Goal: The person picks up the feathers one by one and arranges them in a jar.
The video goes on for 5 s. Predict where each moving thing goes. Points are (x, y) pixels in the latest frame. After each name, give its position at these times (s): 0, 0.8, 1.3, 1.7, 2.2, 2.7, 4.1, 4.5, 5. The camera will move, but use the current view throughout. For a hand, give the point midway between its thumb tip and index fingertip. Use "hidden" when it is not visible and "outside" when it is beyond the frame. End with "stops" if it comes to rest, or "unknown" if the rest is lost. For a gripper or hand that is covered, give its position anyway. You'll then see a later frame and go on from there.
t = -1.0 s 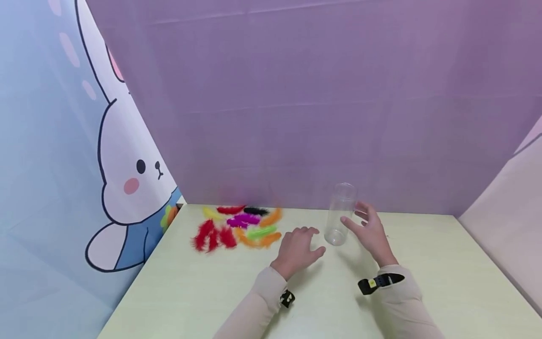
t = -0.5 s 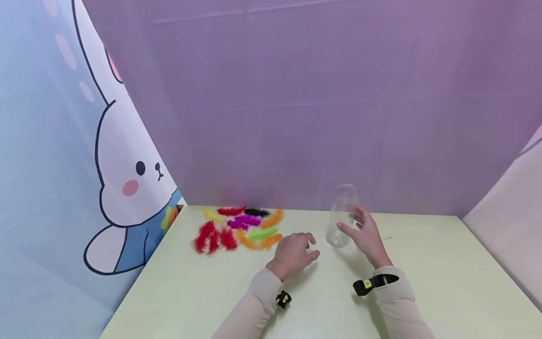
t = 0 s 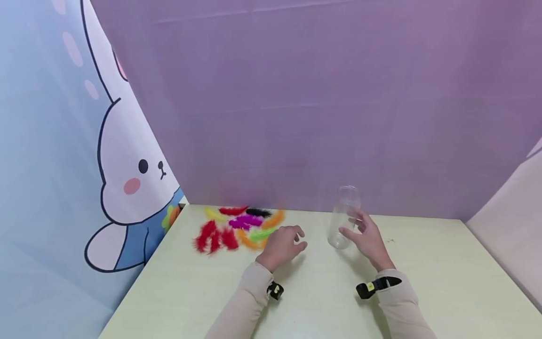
orange feather: (273, 241) (273, 241) (279, 238) (281, 239) (288, 233) (299, 228) (307, 228) (306, 223) (310, 219)
left hand: (303, 241) (279, 238) (279, 240) (280, 242) (285, 236) (302, 232) (306, 223) (306, 219) (305, 217)

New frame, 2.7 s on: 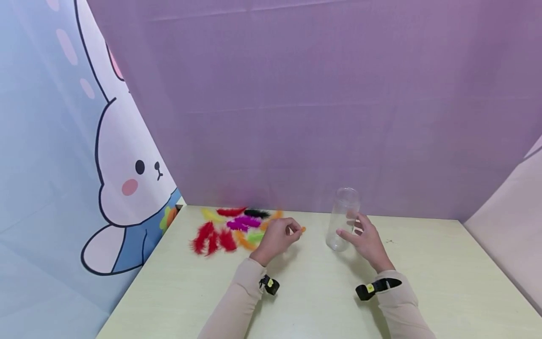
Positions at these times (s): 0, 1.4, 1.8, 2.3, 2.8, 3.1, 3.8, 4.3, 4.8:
orange feather: (300, 230) (308, 229) (308, 225) (312, 220) (310, 215) (312, 212) (318, 199) (325, 188) (335, 188)
left hand: (301, 233) (305, 224) (305, 220) (305, 218) (302, 214) (305, 211) (309, 194) (314, 184) (323, 184)

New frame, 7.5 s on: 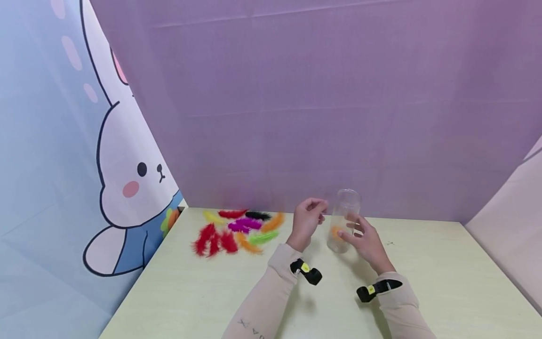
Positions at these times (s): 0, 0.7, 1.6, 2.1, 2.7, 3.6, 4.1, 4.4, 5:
light green feather: (263, 238) (263, 238) (263, 238) (263, 238) (254, 239) (280, 230) (302, 221) (305, 221) (311, 212)
left hand: (327, 202) (315, 219) (284, 229) (276, 231) (277, 230) (298, 219) (302, 215) (301, 213) (301, 205)

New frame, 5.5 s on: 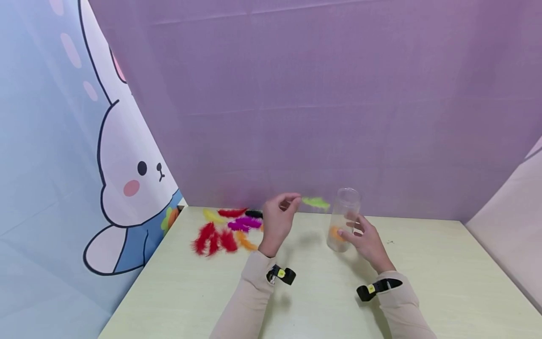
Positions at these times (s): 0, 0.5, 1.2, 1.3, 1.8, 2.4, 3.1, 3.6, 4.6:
light green feather: (316, 202) (319, 194) (326, 189) (327, 189) (334, 192) (342, 195) (345, 195) stops
left hand: (300, 198) (302, 191) (306, 185) (307, 185) (314, 186) (324, 190) (330, 190) (331, 190) (337, 192)

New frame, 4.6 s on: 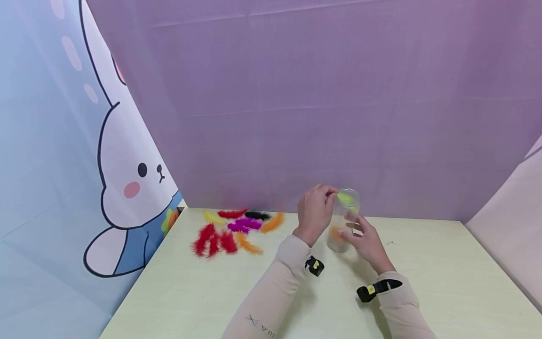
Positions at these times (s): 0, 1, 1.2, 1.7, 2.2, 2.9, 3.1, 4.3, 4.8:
light green feather: (346, 200) (339, 237) stops
orange feather: (247, 245) (247, 245) (247, 245) (247, 245) (247, 245) (247, 245) (247, 245) (266, 247) (264, 239)
left hand: (336, 192) (329, 200) (325, 208) (311, 223) (286, 235) (260, 247) (260, 249) (261, 245) (265, 234)

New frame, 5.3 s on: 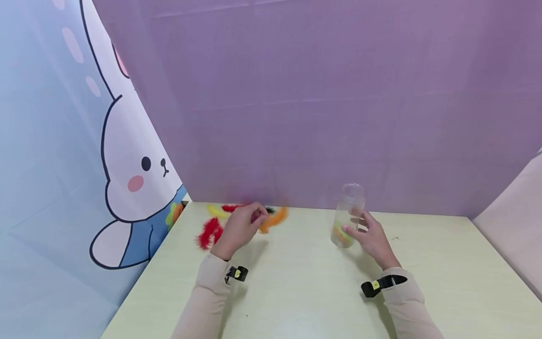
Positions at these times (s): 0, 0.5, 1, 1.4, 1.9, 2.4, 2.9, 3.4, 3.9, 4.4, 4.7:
orange feather: (264, 228) (272, 222) (283, 216) (286, 209) (289, 208) (289, 199) (295, 198) (313, 191) (324, 182) (334, 181) (338, 184)
left hand: (266, 218) (268, 216) (274, 214) (278, 213) (285, 212) (290, 204) (295, 201) (305, 192) (315, 184) (325, 182) (332, 184)

